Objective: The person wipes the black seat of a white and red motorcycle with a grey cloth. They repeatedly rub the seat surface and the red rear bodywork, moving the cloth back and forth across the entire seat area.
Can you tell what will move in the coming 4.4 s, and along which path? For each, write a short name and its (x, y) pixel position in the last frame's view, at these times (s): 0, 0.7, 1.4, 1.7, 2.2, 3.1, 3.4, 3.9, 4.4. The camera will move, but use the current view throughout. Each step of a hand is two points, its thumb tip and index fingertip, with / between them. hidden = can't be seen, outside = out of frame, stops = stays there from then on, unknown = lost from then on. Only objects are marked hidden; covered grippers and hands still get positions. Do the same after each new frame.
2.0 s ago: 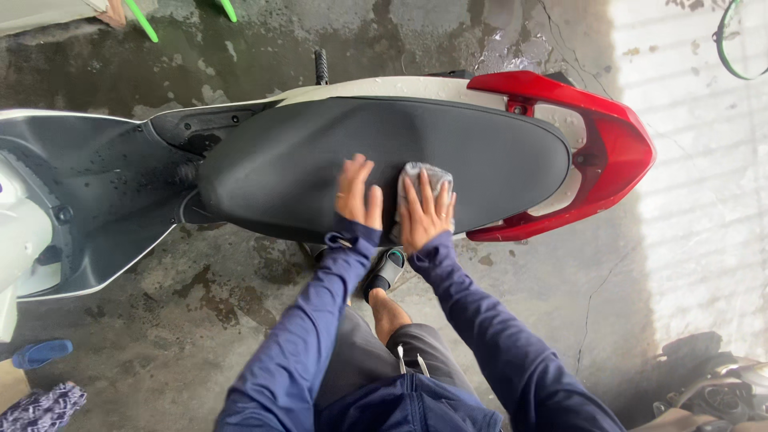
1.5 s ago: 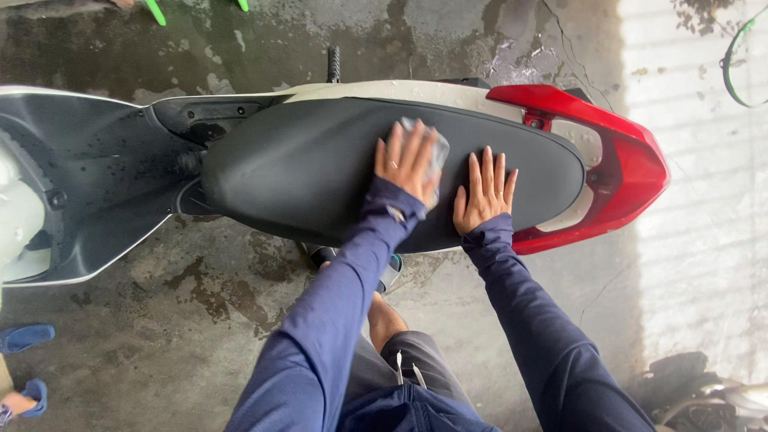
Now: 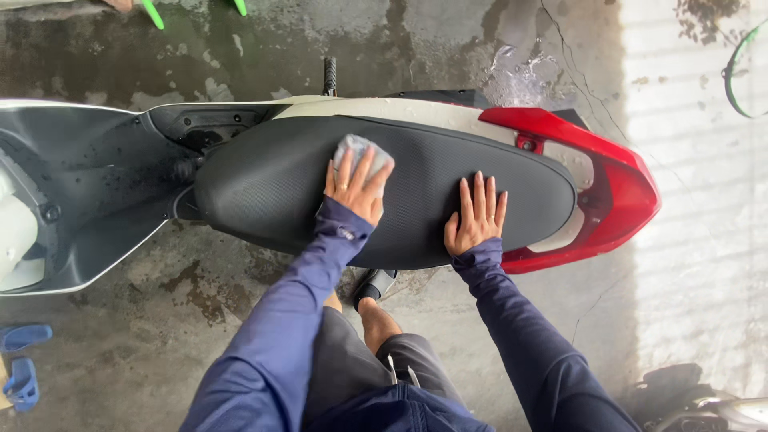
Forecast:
grey cloth: (361, 164) (328, 171) (236, 190) (227, 205) (365, 230) (405, 158) (391, 146) (327, 144) (316, 167)
left hand: (379, 191)/(392, 163) (340, 196)/(357, 179) (261, 194)/(256, 174) (249, 204)/(232, 181) (378, 252)/(392, 233) (422, 190)/(436, 163) (408, 171)/(418, 152) (348, 147)/(339, 115) (331, 180)/(342, 159)

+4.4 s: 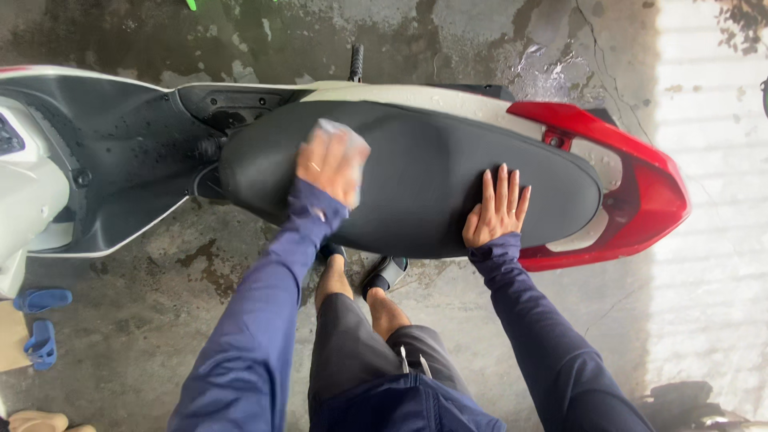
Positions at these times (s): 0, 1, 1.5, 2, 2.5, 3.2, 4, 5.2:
grey cloth: (341, 149) (266, 183) (331, 186) (433, 211) (402, 118) (392, 151) (291, 168) (449, 166)
left hand: (354, 163)/(367, 143) (298, 198)/(288, 169) (353, 197)/(355, 175) (442, 243)/(463, 221) (428, 141)/(425, 103) (405, 187)/(421, 158) (320, 184)/(312, 153) (417, 181)/(412, 145)
right hand: (478, 206)/(486, 170) (480, 205)/(487, 170) (479, 205)/(488, 169) (480, 209)/(488, 173) (479, 209)/(489, 174) (481, 211)/(490, 175) (480, 206)/(489, 170) (432, 189)/(444, 153)

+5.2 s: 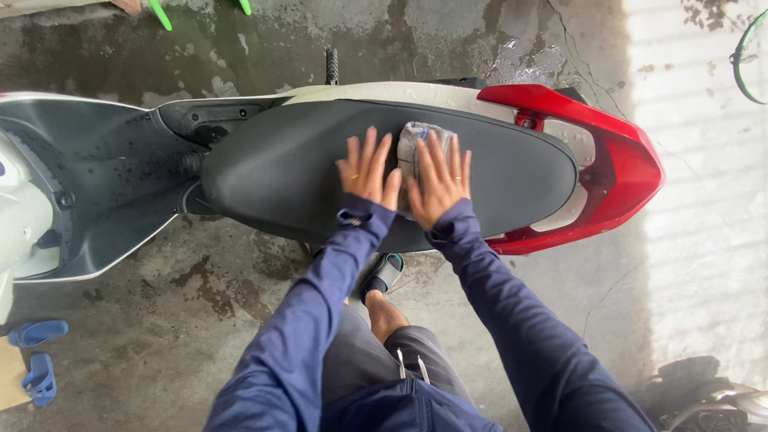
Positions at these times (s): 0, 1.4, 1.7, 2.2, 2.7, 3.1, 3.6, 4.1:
grey cloth: (425, 154) (472, 138) (502, 144) (514, 178) (529, 198) (464, 214) (433, 135) (464, 117)
left hand: (396, 171)/(388, 137) (367, 199)/(370, 168) stops
right hand: (411, 179)/(418, 141) (450, 144)/(457, 112) (486, 151)/(493, 120) (493, 192)/(498, 160) (508, 203)/(526, 177) (443, 227)/(443, 201) (404, 152)/(404, 119) (448, 117)/(452, 91)

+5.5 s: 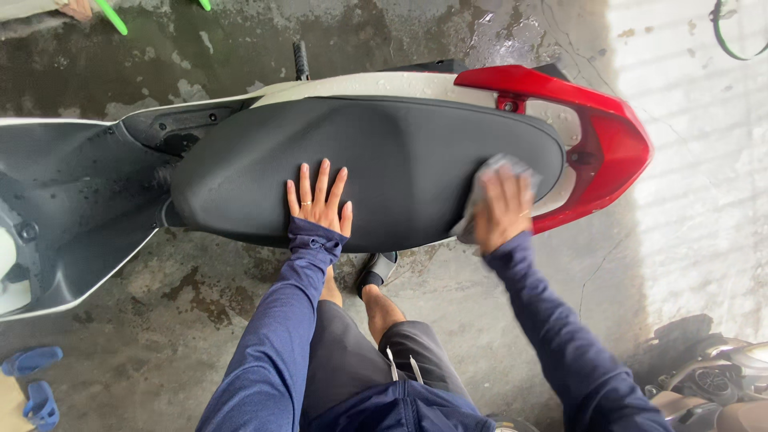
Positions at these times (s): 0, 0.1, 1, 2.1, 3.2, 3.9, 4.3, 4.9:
grey cloth: (498, 192) (528, 180) (393, 125) (314, 126) (251, 162) (271, 207) (267, 203) (378, 187)
left hand: (348, 202)/(347, 169) (349, 201)/(347, 167) (418, 150)/(414, 111) (339, 141)/(331, 102) (275, 166)/(264, 131) (292, 232)/(302, 206) (284, 218)/(282, 193) (394, 213)/(403, 191)
right hand: (482, 204)/(486, 176) (512, 179)/(531, 154) (433, 181)/(437, 145) stops

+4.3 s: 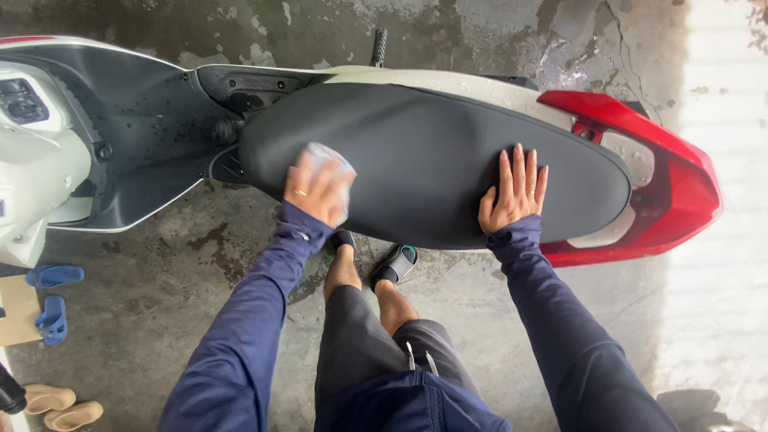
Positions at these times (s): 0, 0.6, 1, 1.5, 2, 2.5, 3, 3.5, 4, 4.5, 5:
grey cloth: (328, 173) (436, 182) (440, 141) (441, 112) (416, 128) (381, 124) (323, 129) (313, 158) (361, 192) (419, 181) (445, 120)
left hand: (339, 191)/(345, 167) (445, 211)/(460, 191) (461, 173)/(471, 142) (451, 131)/(472, 94) (428, 162)/(447, 129) (401, 157)/(405, 121) (347, 140)/(338, 105) (328, 171)/(338, 156) (373, 218)/(390, 203) (441, 205)/(449, 178) (459, 150)/(476, 120)

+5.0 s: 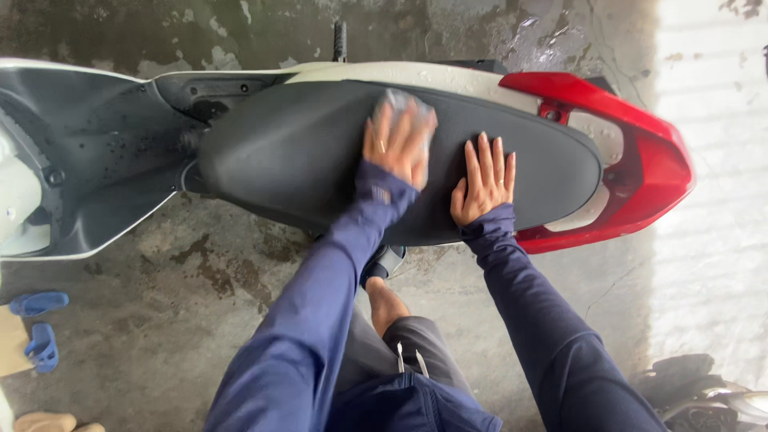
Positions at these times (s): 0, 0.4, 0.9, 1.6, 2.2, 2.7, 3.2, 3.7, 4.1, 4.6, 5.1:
grey cloth: (406, 118) (375, 100) (369, 121) (321, 130) (297, 159) (235, 176) (353, 192) (420, 181) (383, 97) (371, 129) (349, 148)
left hand: (424, 148)/(436, 116) (396, 116)/(393, 74) (383, 149)/(398, 119) (349, 150)/(344, 111) (325, 181)/(325, 158) (260, 175)/(233, 151) (374, 210)/(377, 186) (436, 209)/(452, 184) (410, 120)/(399, 72) (380, 167)/(399, 132) (384, 166)/(367, 128)

